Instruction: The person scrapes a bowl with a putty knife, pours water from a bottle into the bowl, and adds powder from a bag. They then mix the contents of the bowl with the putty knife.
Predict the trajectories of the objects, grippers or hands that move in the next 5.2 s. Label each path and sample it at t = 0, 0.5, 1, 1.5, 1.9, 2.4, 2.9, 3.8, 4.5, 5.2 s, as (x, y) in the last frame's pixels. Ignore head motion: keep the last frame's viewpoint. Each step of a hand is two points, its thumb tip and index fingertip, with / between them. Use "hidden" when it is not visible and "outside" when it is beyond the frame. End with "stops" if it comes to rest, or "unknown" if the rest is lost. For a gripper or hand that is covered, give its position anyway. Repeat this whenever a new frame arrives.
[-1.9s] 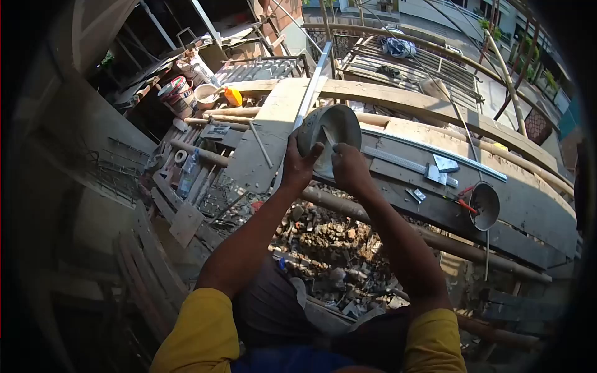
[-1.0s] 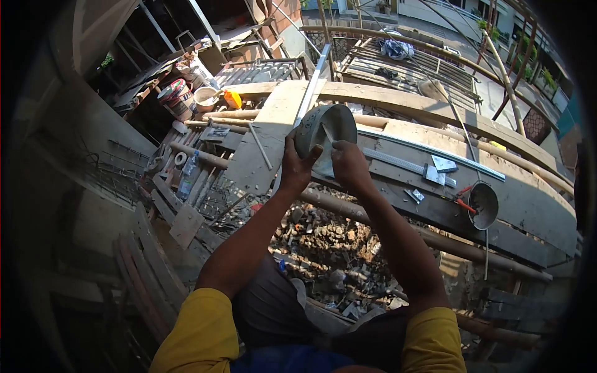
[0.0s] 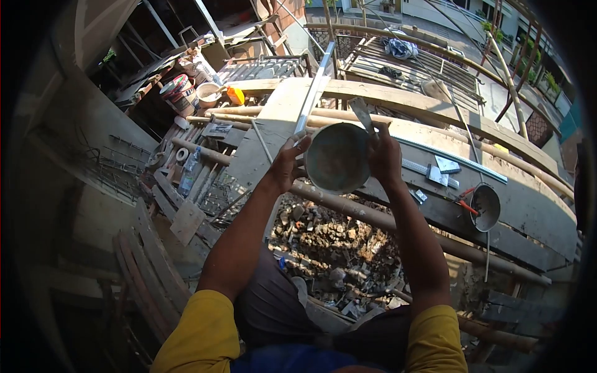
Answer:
blue-green plastic bowl: (338, 158) (341, 159) (337, 135) (344, 137) (342, 136) (343, 139) (338, 137) (343, 140) (338, 140) (334, 132)
putty knife: (363, 115) (356, 113) (319, 144) (327, 141) (327, 144) (338, 132) (342, 128) stops
left hand: (306, 138)/(308, 133) (320, 141)/(325, 148) (301, 133)/(313, 136) (317, 136)/(321, 137) (320, 137)/(322, 136) (326, 140)/(322, 135) (322, 139)/(317, 134) (333, 144)/(318, 131) (334, 145)/(317, 131) (325, 139)/(309, 128)
right hand: (370, 142)/(375, 130) (358, 141)/(365, 116) (325, 161)/(323, 152) (334, 155)/(332, 148) (330, 159)/(328, 154) (343, 150)/(341, 146) (346, 144)/(343, 140) (347, 141)/(346, 135) (351, 138)/(348, 132) (343, 143)/(341, 138)

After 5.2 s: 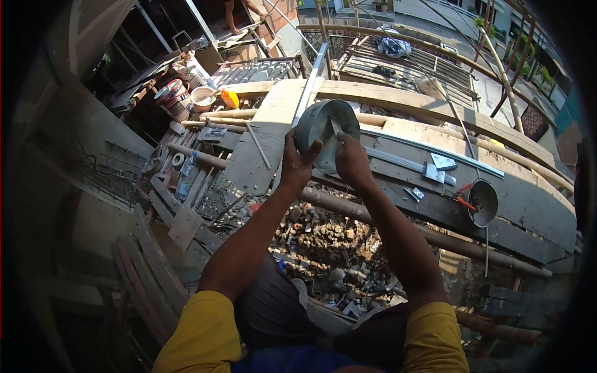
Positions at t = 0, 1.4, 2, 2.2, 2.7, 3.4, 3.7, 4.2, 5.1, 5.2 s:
blue-green plastic bowl: (327, 134) (312, 120) (337, 162) (323, 146) (332, 145) (334, 148) (335, 149) (333, 149) (332, 143) (326, 146)
putty knife: (337, 130) (363, 115) (364, 117) (325, 142) (326, 144) (340, 135) (338, 137) (325, 146) (317, 152) (314, 159)
left hand: (318, 142)/(302, 131) (292, 131)/(286, 126) (320, 160)/(315, 147) (309, 153)/(300, 141) (316, 165)/(304, 141) (321, 166)/(308, 141) (322, 167)/(309, 140) (314, 145)/(314, 140) (310, 139)/(318, 145) (300, 136)/(315, 141)
right hand: (336, 145)/(335, 141) (348, 136)/(366, 118) (363, 142)/(370, 118) (338, 155)/(336, 139) (327, 160)/(325, 155) (340, 150)/(339, 152) (341, 152)/(339, 152) (333, 163)/(331, 156) (322, 168)/(321, 166) (320, 173)/(317, 172)

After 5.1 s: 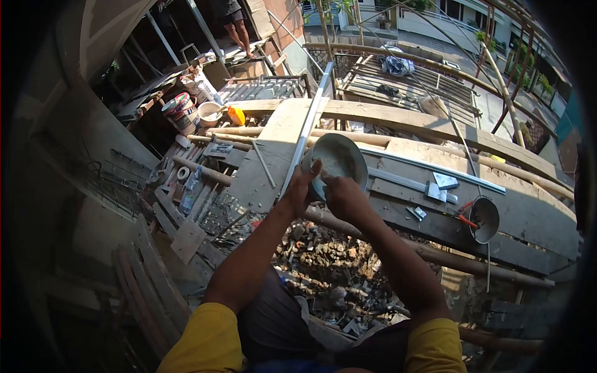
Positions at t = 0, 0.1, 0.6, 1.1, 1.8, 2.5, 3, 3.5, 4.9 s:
blue-green plastic bowl: (338, 165) (331, 167) (341, 167) (338, 167) (341, 164) (328, 192) (323, 198) (320, 177) (306, 145)
putty knife: (323, 173) (319, 180) (338, 156) (328, 165) (345, 152) (353, 168) (349, 180) (331, 196) (316, 185)
left hand: (316, 160)/(324, 166) (307, 158)/(320, 162) (331, 169)/(321, 163) (330, 172)/(317, 163) (337, 173)/(319, 165) (328, 175)/(310, 165) (333, 184)/(318, 169) (318, 156)/(305, 153) (303, 149)/(277, 143)
right hand: (327, 189)/(326, 187) (325, 194)/(323, 192) (344, 168)/(342, 169) (333, 177)/(333, 179) (347, 165)/(346, 166) (364, 176)/(357, 168) (363, 191)/(357, 181) (344, 205)/(343, 204) (320, 202)/(313, 186)

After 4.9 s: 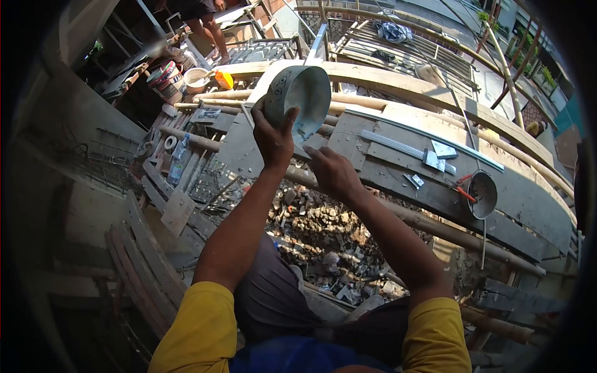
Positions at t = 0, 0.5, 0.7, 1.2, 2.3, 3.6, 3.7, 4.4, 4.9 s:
blue-green plastic bowl: (299, 103) (297, 99) (311, 106) (349, 95) (306, 96) stops
putty knife: (311, 147) (329, 123) (347, 114) (381, 107) (302, 133) (324, 119) (308, 124) (312, 115) (311, 123)
left hand: (297, 106)/(267, 102) (299, 109)/(270, 96) (306, 112)/(282, 96) (342, 142)/(321, 106) (278, 110)/(271, 95) (274, 110)/(275, 100) (279, 111)/(278, 101) (269, 110)/(274, 100) (276, 111)/(278, 100)
right hand: (315, 166)/(308, 148) (342, 138)/(348, 131) (348, 133)/(356, 125) (361, 122)/(372, 121) (315, 141)/(315, 157) (329, 136)/(330, 137) (318, 143)/(318, 144) (325, 134)/(326, 134) (325, 144)/(325, 140)

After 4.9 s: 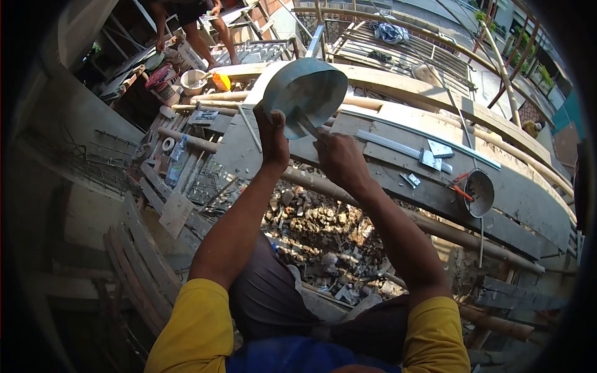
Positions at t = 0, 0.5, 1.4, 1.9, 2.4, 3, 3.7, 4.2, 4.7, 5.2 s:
blue-green plastic bowl: (304, 96) (306, 96) (306, 97) (305, 97) (302, 96) (306, 95) (308, 97) (301, 94) (298, 88) (317, 101)
putty knife: (306, 123) (309, 122) (299, 125) (302, 121) (323, 114) (313, 121) (313, 135) (295, 142) (317, 114) (313, 135)
left hand: (271, 111)/(274, 101) (273, 111)/(276, 101) (273, 110)/(272, 100) (273, 109)/(271, 99) (273, 110)/(268, 100) (282, 110)/(273, 99) (285, 111)/(272, 98) (273, 112)/(264, 100) (262, 108)/(262, 97) (304, 114)/(282, 103)
right hand: (320, 143)/(320, 140) (323, 141)/(323, 140) (320, 142)/(318, 140) (322, 141)/(322, 142) (333, 131)/(332, 126) (325, 137)/(327, 139) (323, 146)/(317, 148) (302, 150)/(304, 167) (329, 130)/(330, 110) (318, 145)/(314, 151)

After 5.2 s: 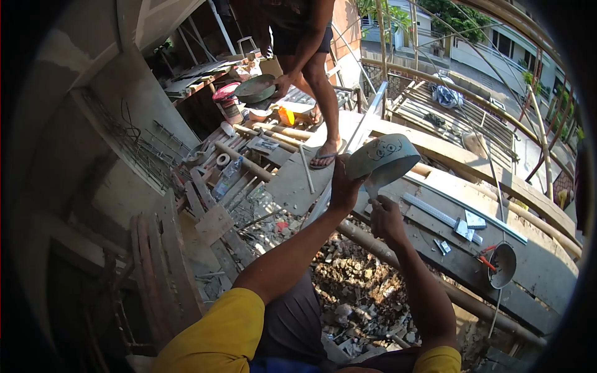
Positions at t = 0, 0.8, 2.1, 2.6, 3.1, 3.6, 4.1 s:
blue-green plastic bowl: (382, 162) (366, 154) (336, 198) (303, 210) (324, 210) (342, 206) (353, 203)
putty knife: (372, 191) (385, 181) (425, 242) (406, 230) stops
left hand: (370, 171)/(353, 157) (350, 154)/(346, 149) (325, 182)/(316, 187) (294, 196)/(280, 200) (321, 199)/(302, 203) (340, 198)/(320, 198) (351, 196)/(332, 195)
right hand: (375, 201)/(369, 204) (386, 199)/(386, 181) (435, 246)/(437, 243) (416, 237)/(417, 229) stops

